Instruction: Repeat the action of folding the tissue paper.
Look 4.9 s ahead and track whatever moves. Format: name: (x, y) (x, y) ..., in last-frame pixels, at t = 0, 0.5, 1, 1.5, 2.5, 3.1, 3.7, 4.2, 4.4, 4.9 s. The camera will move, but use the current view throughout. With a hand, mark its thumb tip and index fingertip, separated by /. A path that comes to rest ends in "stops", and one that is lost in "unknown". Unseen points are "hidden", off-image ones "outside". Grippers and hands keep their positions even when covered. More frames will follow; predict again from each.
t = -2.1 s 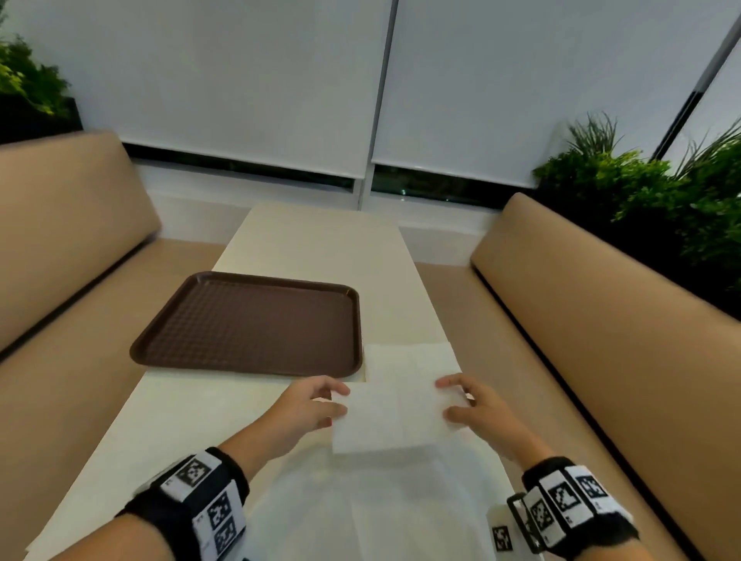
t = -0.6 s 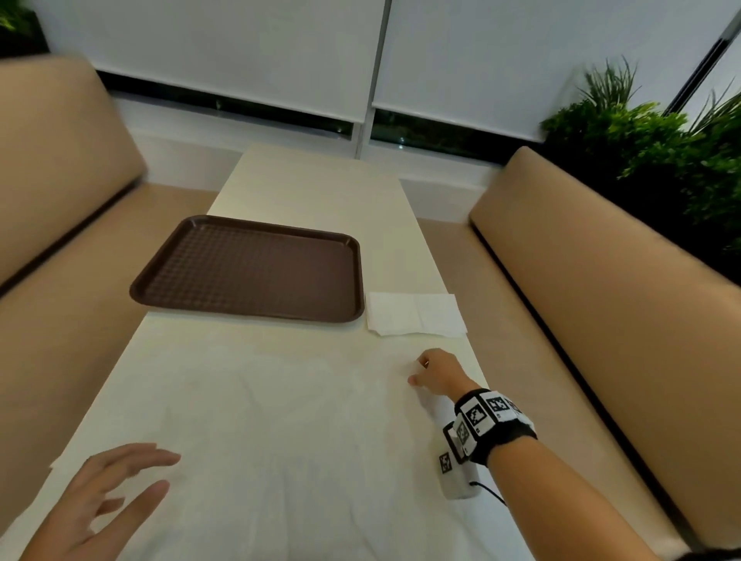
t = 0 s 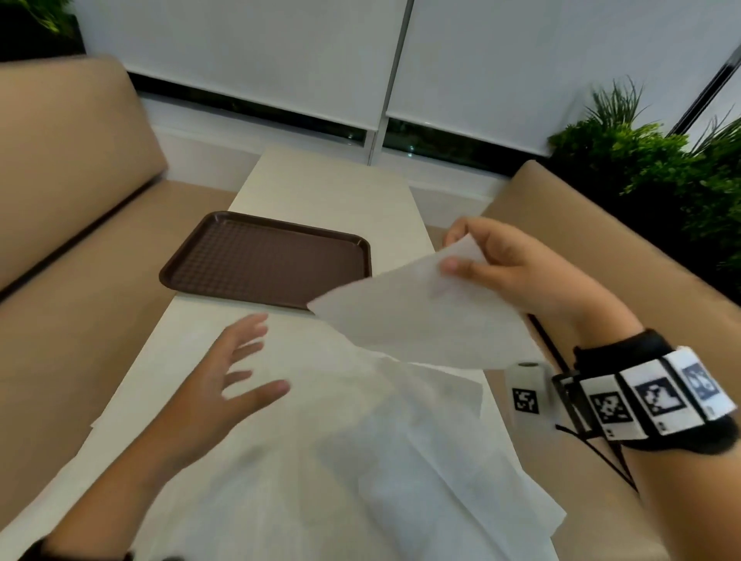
white tissue paper: (428, 315) (390, 329) (363, 368) (361, 350) (426, 305) (438, 320) stops
white tissue paper: hidden hidden hidden hidden hidden hidden (411, 363) (428, 316) (413, 267) (395, 286)
left hand: (288, 392)/(275, 316) (339, 336)/(283, 247) (308, 316)/(314, 315) (335, 277)/(351, 281) (382, 304)/(390, 297) (371, 327)/(385, 321) (144, 456)/(174, 425) (217, 413)/(232, 369) (321, 352)/(279, 268) (343, 235)/(386, 243)
right hand: (443, 262)/(444, 258) (456, 242)/(456, 244) (422, 361)/(422, 326) (395, 343)/(387, 337) (462, 315)/(454, 308) (415, 362)/(433, 351) (423, 345)/(427, 347) (451, 282)/(450, 287) (466, 220)/(444, 223) (414, 252)/(409, 237)

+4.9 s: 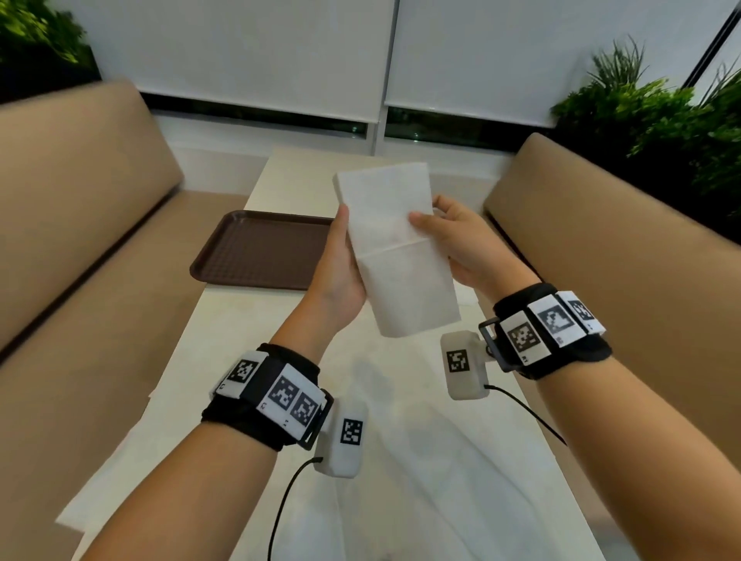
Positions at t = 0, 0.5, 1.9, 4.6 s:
white tissue paper: (396, 249) (393, 282) (428, 276) (396, 288)
left hand: (345, 206)/(386, 212) (370, 255)/(381, 241) (398, 271)/(404, 260) (139, 431)/(163, 413)
right hand: (410, 217)/(405, 205) (401, 244)/(413, 222) (468, 275)/(463, 264) (475, 236)/(462, 219)

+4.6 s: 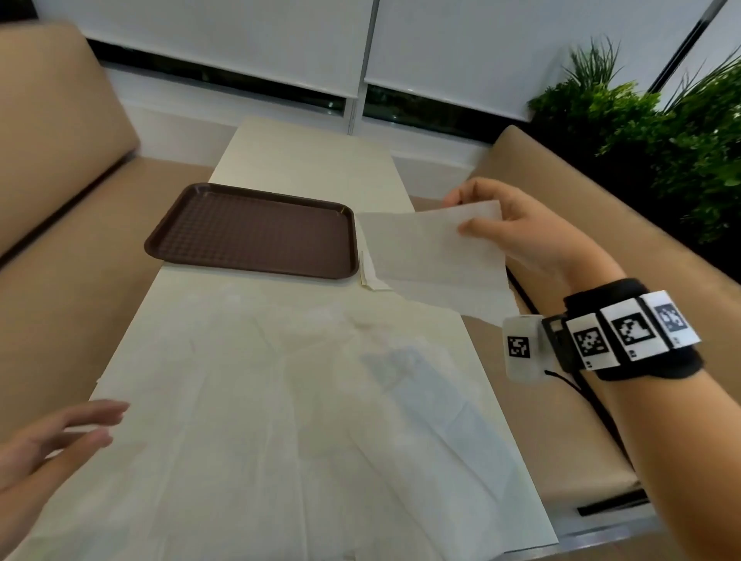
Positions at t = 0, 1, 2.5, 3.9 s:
white tissue paper: (440, 257) (354, 262) (370, 292) (414, 270)
left hand: (79, 425)/(109, 404) (345, 210)/(359, 189) (323, 289)/(334, 272) (198, 384)/(216, 368)
right hand: (457, 224)/(445, 206) (373, 236)/(378, 211) (405, 315)/(403, 298) (360, 381)/(371, 343)

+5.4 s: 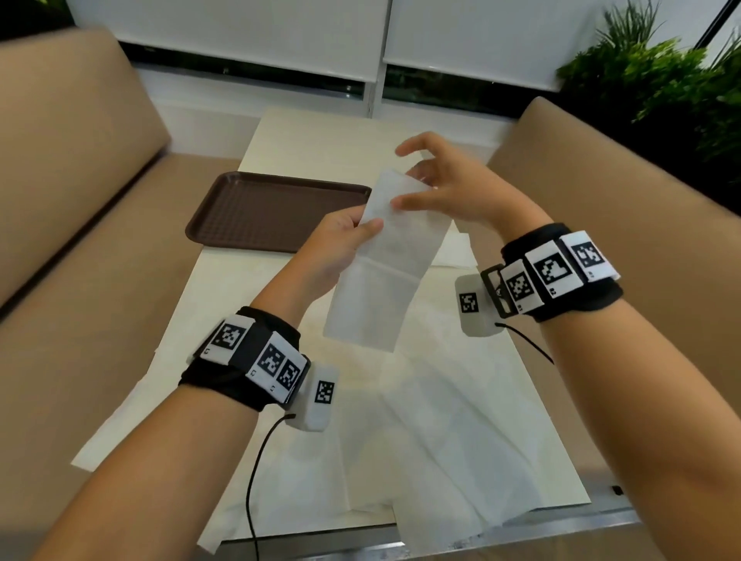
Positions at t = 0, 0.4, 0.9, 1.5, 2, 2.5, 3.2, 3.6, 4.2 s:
white tissue paper: (387, 264) (406, 277) (431, 237) (431, 244) stops
white tissue paper: hidden hidden hidden hidden hidden hidden hidden (427, 329) (431, 307)
left hand: (383, 219)/(398, 217) (353, 289)/(363, 277) (397, 234)/(403, 227) (407, 234)/(404, 215) (255, 339)/(260, 327) (167, 412)/(192, 397) (145, 440)/(174, 418) (155, 432)/(185, 417) (161, 412)/(190, 396)
right hand: (392, 200)/(399, 156) (456, 232)/(449, 235) (475, 243)/(466, 234) (441, 262)/(445, 249) (416, 315)/(428, 310) (433, 273)/(432, 273) (436, 321)/(451, 304) (441, 309)/(458, 303) (461, 264)/(457, 268)

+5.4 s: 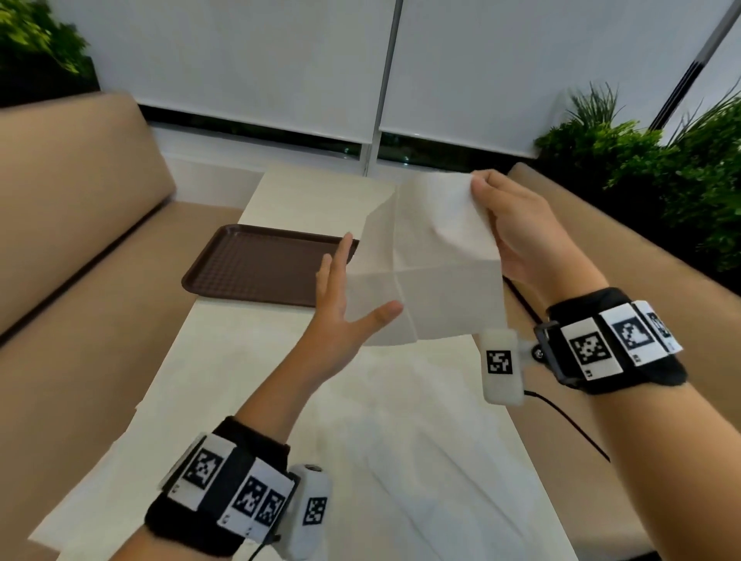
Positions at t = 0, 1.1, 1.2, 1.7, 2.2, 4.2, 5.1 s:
white tissue paper: (426, 264) (378, 321) (383, 326) (384, 334) (430, 289) (380, 315) (380, 315)
left hand: (406, 296)/(348, 230) (360, 274)/(363, 275) (367, 275)/(368, 275) (344, 285)/(365, 295) (392, 290)/(404, 282) (161, 444)/(172, 411) (404, 343)/(346, 248)
right hand: (472, 180)/(457, 191) (377, 303)/(378, 273) (367, 295)/(367, 285) (431, 327)/(431, 328) (463, 296)/(456, 287) (437, 258)/(441, 266) (457, 216)/(439, 222)

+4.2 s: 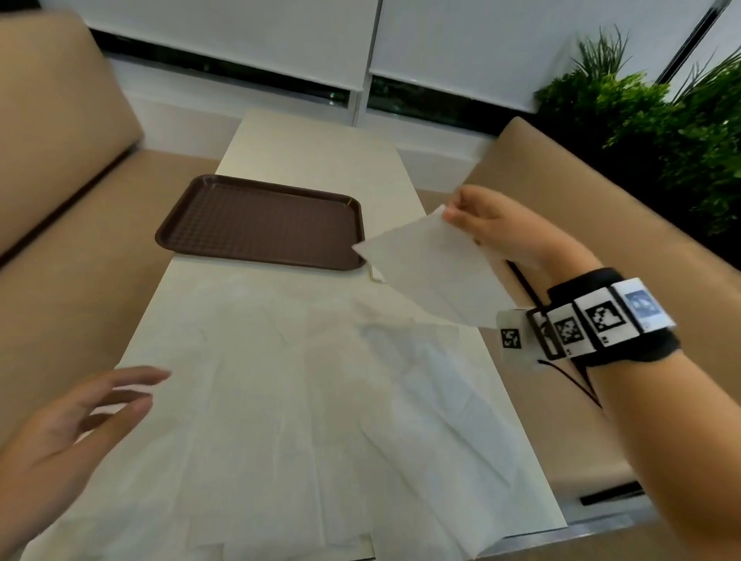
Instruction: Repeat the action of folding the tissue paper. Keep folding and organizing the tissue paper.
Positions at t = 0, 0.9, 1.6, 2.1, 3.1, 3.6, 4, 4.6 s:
white tissue paper: (438, 270) (435, 259) (374, 281) (370, 281) (411, 258) (415, 260) (415, 260) hidden
white tissue paper: hidden hidden hidden hidden hidden hidden (408, 337) (415, 265)
left hand: (140, 411)/(150, 375) (409, 304)/(342, 198) (326, 236)/(326, 232) (365, 234)/(368, 238) (392, 260)/(388, 248) (304, 322)/(313, 304) (173, 427)/(183, 409) (140, 406)/(153, 373)
right hand: (441, 212)/(444, 222) (468, 163)/(447, 169) (440, 260)/(448, 214) (387, 292)/(379, 281) (431, 273)/(436, 261) (401, 341)/(414, 324) (406, 313)/(413, 314) (423, 231)/(428, 235)

